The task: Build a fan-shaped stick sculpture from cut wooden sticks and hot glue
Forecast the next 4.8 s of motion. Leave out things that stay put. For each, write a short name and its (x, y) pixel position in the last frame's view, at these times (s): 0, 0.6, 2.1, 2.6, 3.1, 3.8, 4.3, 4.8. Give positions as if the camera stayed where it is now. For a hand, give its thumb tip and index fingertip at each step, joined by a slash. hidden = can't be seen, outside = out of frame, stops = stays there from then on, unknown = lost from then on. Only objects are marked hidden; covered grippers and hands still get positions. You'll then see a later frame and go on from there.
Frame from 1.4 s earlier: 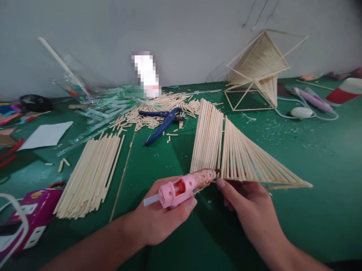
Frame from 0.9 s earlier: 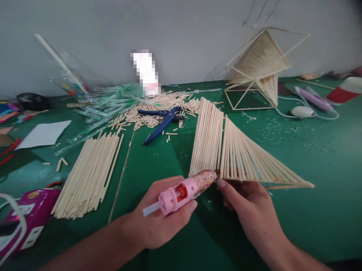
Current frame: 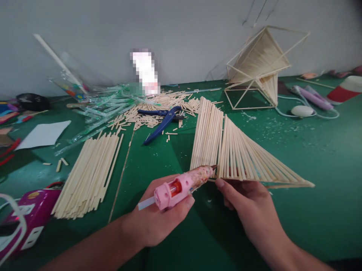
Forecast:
pink hot glue gun: (182, 187) (182, 187) (168, 191) (174, 213) (181, 219) (191, 226) (188, 226) hidden
left hand: (191, 196)/(195, 193) (193, 196)/(196, 198) (182, 201)/(179, 204) (182, 215)/(181, 217) unknown
right hand: (215, 179)/(221, 188) (217, 178)/(221, 185) (217, 192)/(216, 199) (232, 188)/(233, 172) (226, 178)/(232, 171) (224, 176)/(231, 171) (229, 176)/(230, 171) (230, 177)/(230, 171)

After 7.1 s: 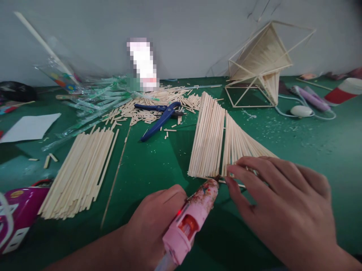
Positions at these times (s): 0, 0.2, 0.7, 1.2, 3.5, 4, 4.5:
pink hot glue gun: (191, 217) (191, 217) (191, 217) (190, 217) hidden (184, 218) (182, 218)

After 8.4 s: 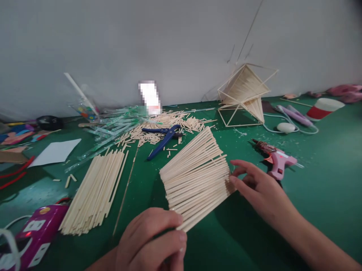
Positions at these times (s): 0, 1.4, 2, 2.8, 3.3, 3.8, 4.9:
fan-shaped stick sculpture: (198, 178) (200, 185) stops
right hand: (231, 176)/(230, 163) (239, 176)/(232, 166) (239, 170)/(236, 163) (230, 161)/(228, 163) stops

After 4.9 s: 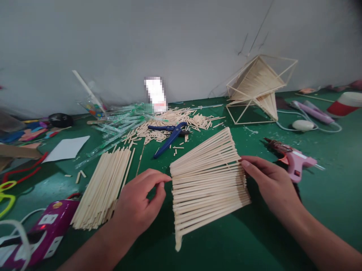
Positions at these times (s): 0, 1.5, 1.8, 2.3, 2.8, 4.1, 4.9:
left hand: (162, 184)/(170, 181) (174, 174)/(172, 191) (175, 175)/(174, 190) (173, 175)/(174, 191) (171, 176)/(175, 187) (171, 177)/(180, 184) (172, 177)/(182, 181)
right hand: (242, 162)/(237, 159) (240, 167)/(236, 176) (243, 165)/(238, 176) (240, 167)/(233, 170) (243, 165)/(244, 181) (245, 166)/(243, 164) (255, 167)/(256, 158)

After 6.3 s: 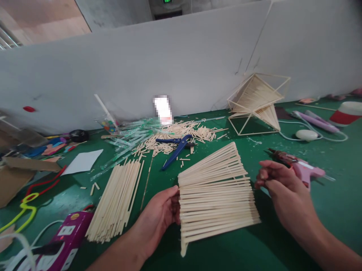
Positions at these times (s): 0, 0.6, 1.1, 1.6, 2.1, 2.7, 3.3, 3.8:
left hand: (180, 187)/(190, 191) (172, 178)/(176, 194) (168, 176)/(169, 183) (164, 174)/(161, 192) (166, 175)/(168, 180) (165, 177)/(167, 176) (165, 177)/(162, 191) (154, 167)/(157, 175)
right hand: (263, 180)/(263, 165) (265, 179)/(265, 166) (263, 179)/(264, 167) (262, 181)/(263, 168) (254, 176)/(256, 172) (252, 175)/(252, 175) (253, 175)/(254, 173) (256, 174)/(254, 172)

